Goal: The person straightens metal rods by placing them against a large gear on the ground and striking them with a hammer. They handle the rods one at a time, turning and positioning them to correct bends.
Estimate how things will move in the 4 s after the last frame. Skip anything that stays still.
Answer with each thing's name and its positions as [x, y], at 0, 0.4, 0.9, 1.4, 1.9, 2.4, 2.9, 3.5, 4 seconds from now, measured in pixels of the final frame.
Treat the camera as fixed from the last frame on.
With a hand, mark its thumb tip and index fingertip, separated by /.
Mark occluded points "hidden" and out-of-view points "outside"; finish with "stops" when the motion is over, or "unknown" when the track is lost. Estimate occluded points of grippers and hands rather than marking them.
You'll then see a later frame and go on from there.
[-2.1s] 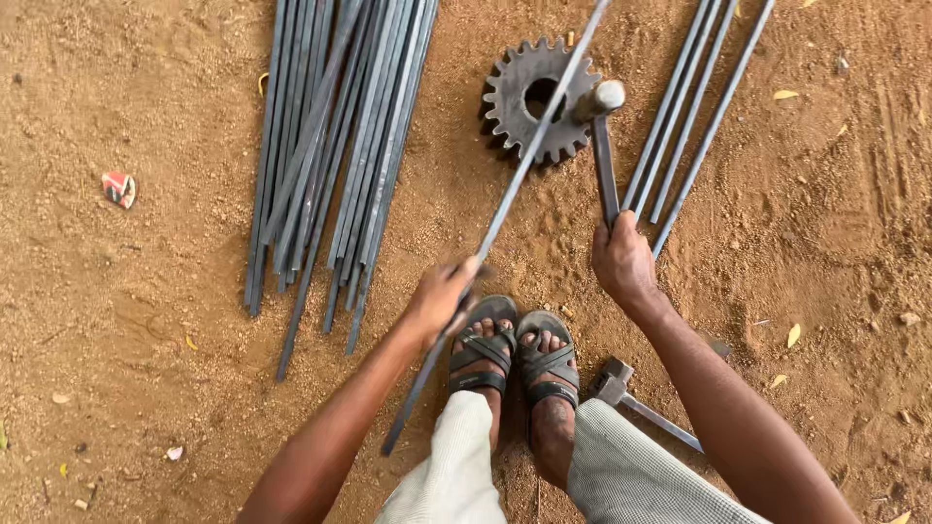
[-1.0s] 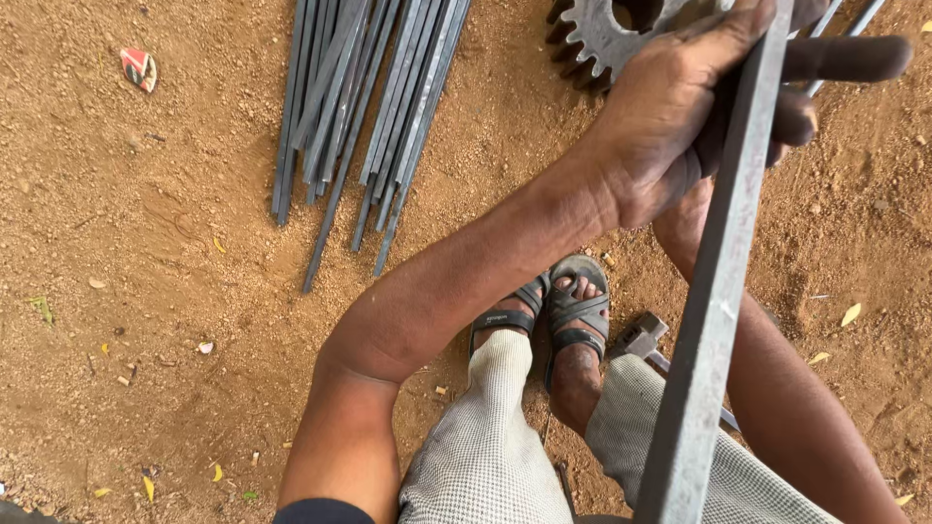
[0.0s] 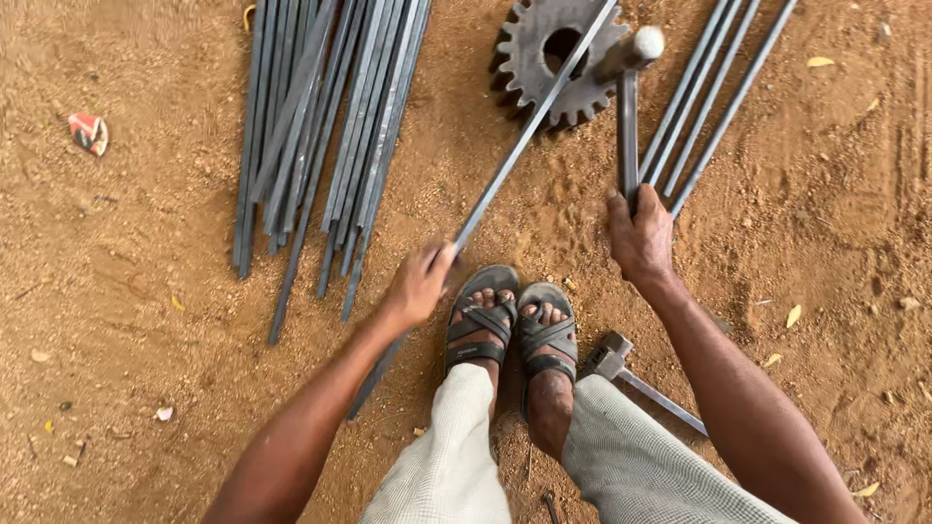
square steel rod: [492, 186] [501, 159] [507, 147] [564, 160] [660, 158] [611, 166] [510, 165] [506, 194] [501, 204]
round-headed hammer with metal handle: [628, 102] [745, 66] [623, 103] [609, 120] [618, 93] [610, 91] [608, 130] [761, 54] [704, 36]
left hand: [446, 247]/[451, 270] [414, 317]/[408, 296] [418, 315]/[408, 294] [542, 179]/[577, 184] [628, 123]/[671, 164] [597, 95]/[632, 129] [429, 301]/[437, 319] [414, 386]/[423, 414] [411, 391]/[423, 418]
right hand: [614, 191]/[622, 207] [674, 171]/[678, 173] [620, 191]/[625, 206] [604, 202]/[610, 209] [591, 232]/[610, 229] [591, 232]/[607, 228] [597, 215]/[605, 221] [675, 145]/[683, 156] [657, 127]/[663, 144]

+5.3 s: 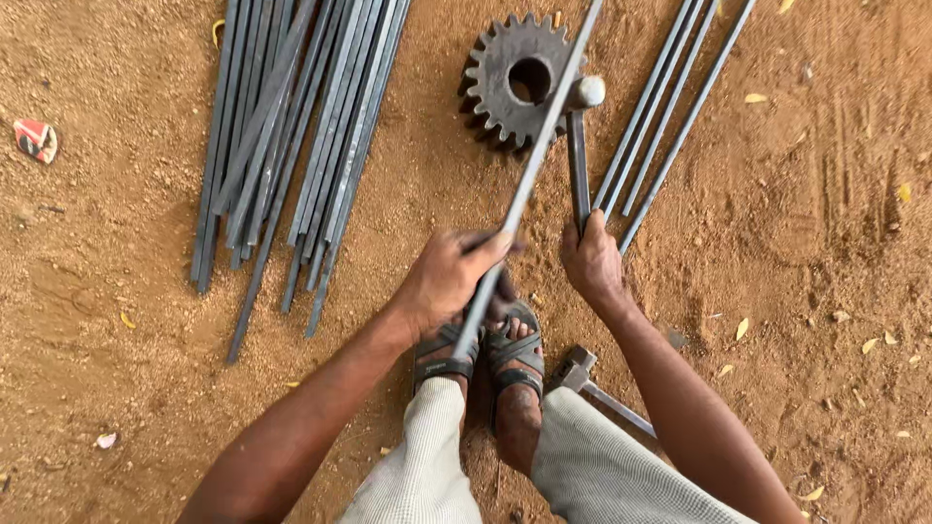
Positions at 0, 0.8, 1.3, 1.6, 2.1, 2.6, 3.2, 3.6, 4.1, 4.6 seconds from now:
square steel rod: [550, 124] [654, 83] [662, 76] [576, 110] [612, 65] [711, 241] [556, 113] [492, 120] [495, 122] [533, 100]
round-headed hammer with metal handle: [577, 143] [564, 124] [559, 118] [565, 140] [533, 121] [519, 112] [531, 134] [566, 68] [589, 66] [593, 105]
left hand: [503, 242]/[518, 258] [600, 158]/[659, 193] [594, 161]/[662, 164] [530, 185]/[567, 187] [569, 146]/[608, 189] [655, 131]/[636, 66] [517, 194]/[534, 212] [418, 261]/[412, 230] [408, 267]/[407, 232] [482, 229]/[498, 211]
right hand: [573, 219]/[580, 227] [575, 225]/[581, 226] [575, 223]/[580, 224] [582, 221]/[579, 226] [579, 226]/[586, 235] [593, 241]/[592, 248] [588, 212]/[581, 220] [588, 197]/[595, 215] [572, 173]/[580, 188] [581, 207]/[588, 218]

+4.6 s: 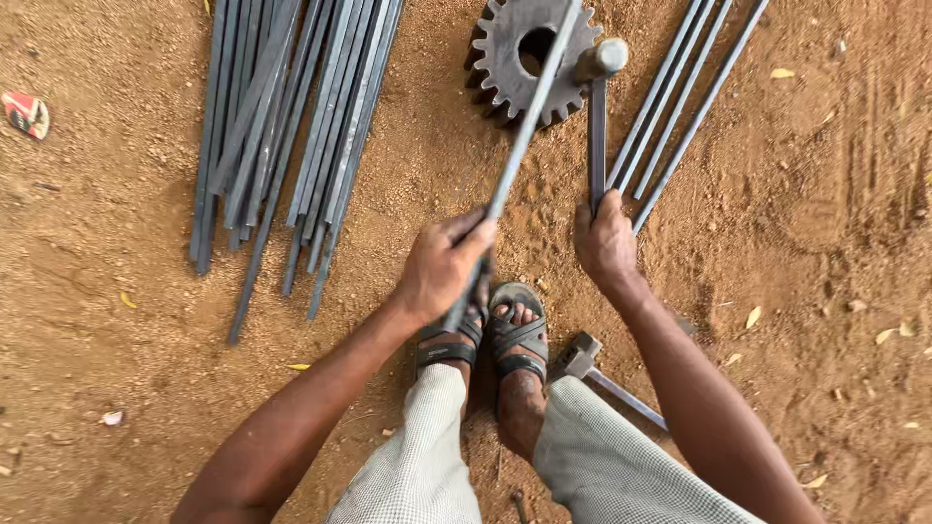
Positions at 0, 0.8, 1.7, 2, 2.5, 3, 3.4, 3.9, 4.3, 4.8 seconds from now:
square steel rod: [542, 95] [651, 85] [501, 24] outside outside hidden hidden hidden hidden hidden
square steel rod: [714, 90] [714, 90] [714, 90] [714, 90] [714, 90] [714, 90] [788, 57] [696, 6] [576, 44] [497, 99]
round-headed hammer with metal handle: [599, 114] hidden [565, 202] [593, 196] [594, 189] [625, 180] [668, 170] [668, 170] [590, 200] [576, 192]
left hand: [488, 226]/[504, 208] [547, 42]/[625, 114] [495, 207]/[501, 213] [402, 143]/[395, 148] [278, 146]/[178, 116] [372, 203]/[335, 169] [425, 194]/[412, 172] [551, 96]/[522, 140] [429, 220]/[406, 243] [459, 187]/[447, 200]
right hand: [589, 200]/[595, 211] [575, 222]/[585, 222] [574, 262]/[584, 273] [584, 262]/[593, 270] [584, 259]/[592, 266] [566, 266]/[577, 269] [636, 198]/[648, 217] [535, 206]/[539, 190] [549, 262]/[580, 245] [557, 259]/[571, 260]

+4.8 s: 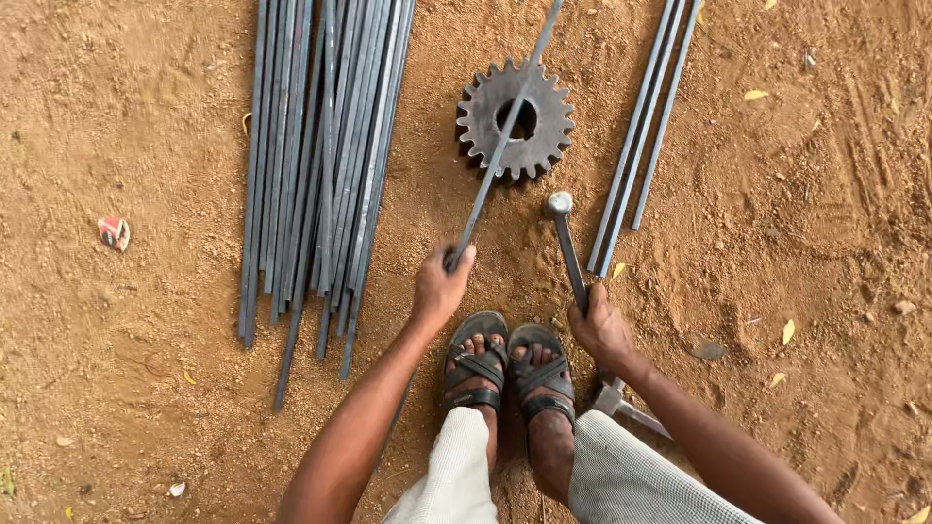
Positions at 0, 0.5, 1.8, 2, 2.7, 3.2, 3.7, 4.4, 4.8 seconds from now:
square steel rod: [484, 189] [464, 253] [454, 268] [449, 274] [490, 171] [503, 155] [580, 115] [587, 129] [593, 127]
round-headed hammer with metal handle: [568, 247] [604, 200] [609, 35] [566, 66] [571, 108] [569, 122] [547, 95] [534, 101] [527, 105]
left hand: [471, 253]/[464, 264] [440, 307]/[440, 345] [421, 336]/[421, 376] [413, 334]/[414, 375] [467, 207]/[475, 238] [478, 248]/[498, 259] [554, 126]/[603, 114] [530, 126]/[578, 132] [532, 138]/[584, 115]
right hand: [573, 304]/[587, 303] [600, 257]/[600, 264] [601, 102]/[607, 119] [583, 129]/[591, 147] [591, 174]/[599, 189] [585, 182]/[595, 195] [577, 190]/[589, 192] [566, 200]/[580, 185] [559, 196]/[573, 175]

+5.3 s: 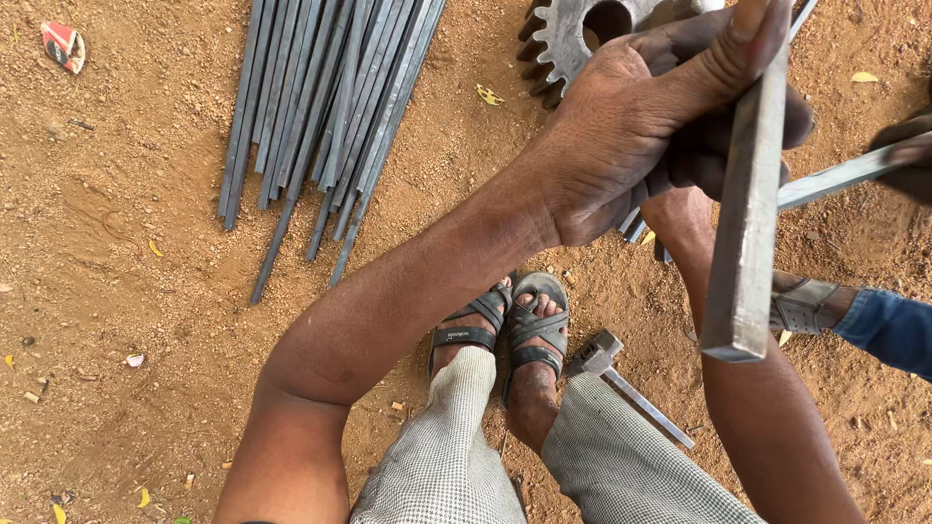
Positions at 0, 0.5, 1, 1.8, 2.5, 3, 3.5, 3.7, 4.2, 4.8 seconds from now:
square steel rod: [767, 80] [729, 87] [673, 63] [619, 43] [609, 49] [709, 86] [728, 72] [621, 71] [512, 114] [481, 169]
round-headed hammer with metal handle: [677, 15] [673, 15] [660, 82] [658, 73] [663, 72] [666, 19] [668, 60] [668, 74] [665, 67] [651, 31]
left hand: [721, 71]/[770, 64] [701, 69]/[750, 89] [625, 59]/[643, 120] [541, 86]/[589, 111] [545, 91]/[596, 111] [698, 26]/[763, 52] outside/[779, 27] [620, 57]/[634, 90] [406, 286]/[402, 275] [384, 330]/[375, 307]
right hand: [641, 155]/[652, 145] [631, 152]/[649, 141] [643, 151]/[655, 163] [640, 149]/[652, 164] [658, 143]/[674, 147] [659, 135]/[654, 149] [692, 140]/[691, 148] [649, 152]/[659, 163] [642, 141]/[650, 161] [644, 105]/[648, 119]

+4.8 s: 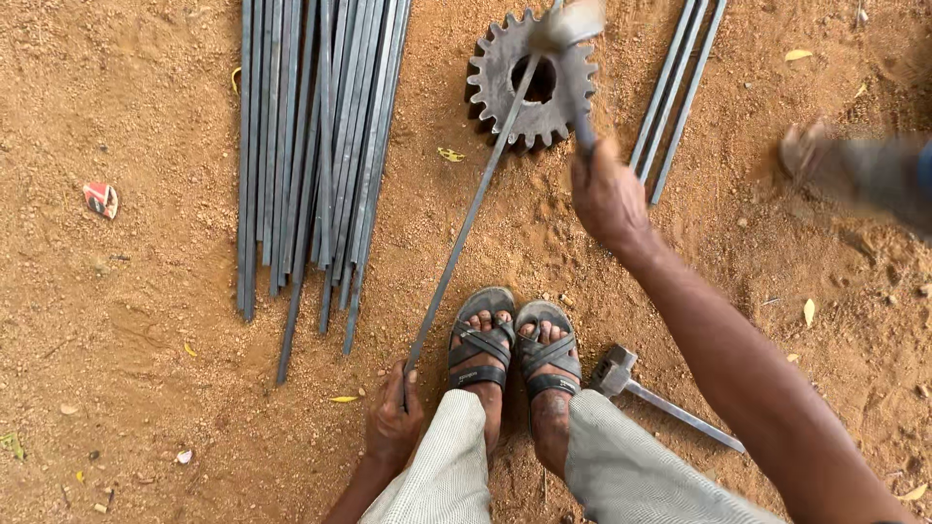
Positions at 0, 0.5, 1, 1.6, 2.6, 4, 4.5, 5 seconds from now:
square steel rod: [469, 221] [469, 240] [497, 185] [581, 120] [615, 134] [588, 137] [584, 140] [598, 135]
round-headed hammer with metal handle: [574, 84] [579, 81] [592, 127] [587, 86] hidden hidden hidden hidden
left hand: [411, 383]/[399, 363] [410, 414]/[397, 396] [455, 294]/[458, 301] [568, 192]/[606, 177] [559, 111]/[630, 129] [540, 112]/[619, 126] [538, 124]/[606, 121] [540, 126]/[601, 103]
right hand: [586, 142]/[595, 152] [593, 149]/[607, 154] [597, 187]/[608, 196] [592, 194]/[604, 196] [579, 207]/[600, 193] [594, 205]/[612, 187] [574, 206]/[587, 182] [586, 210]/[603, 191]

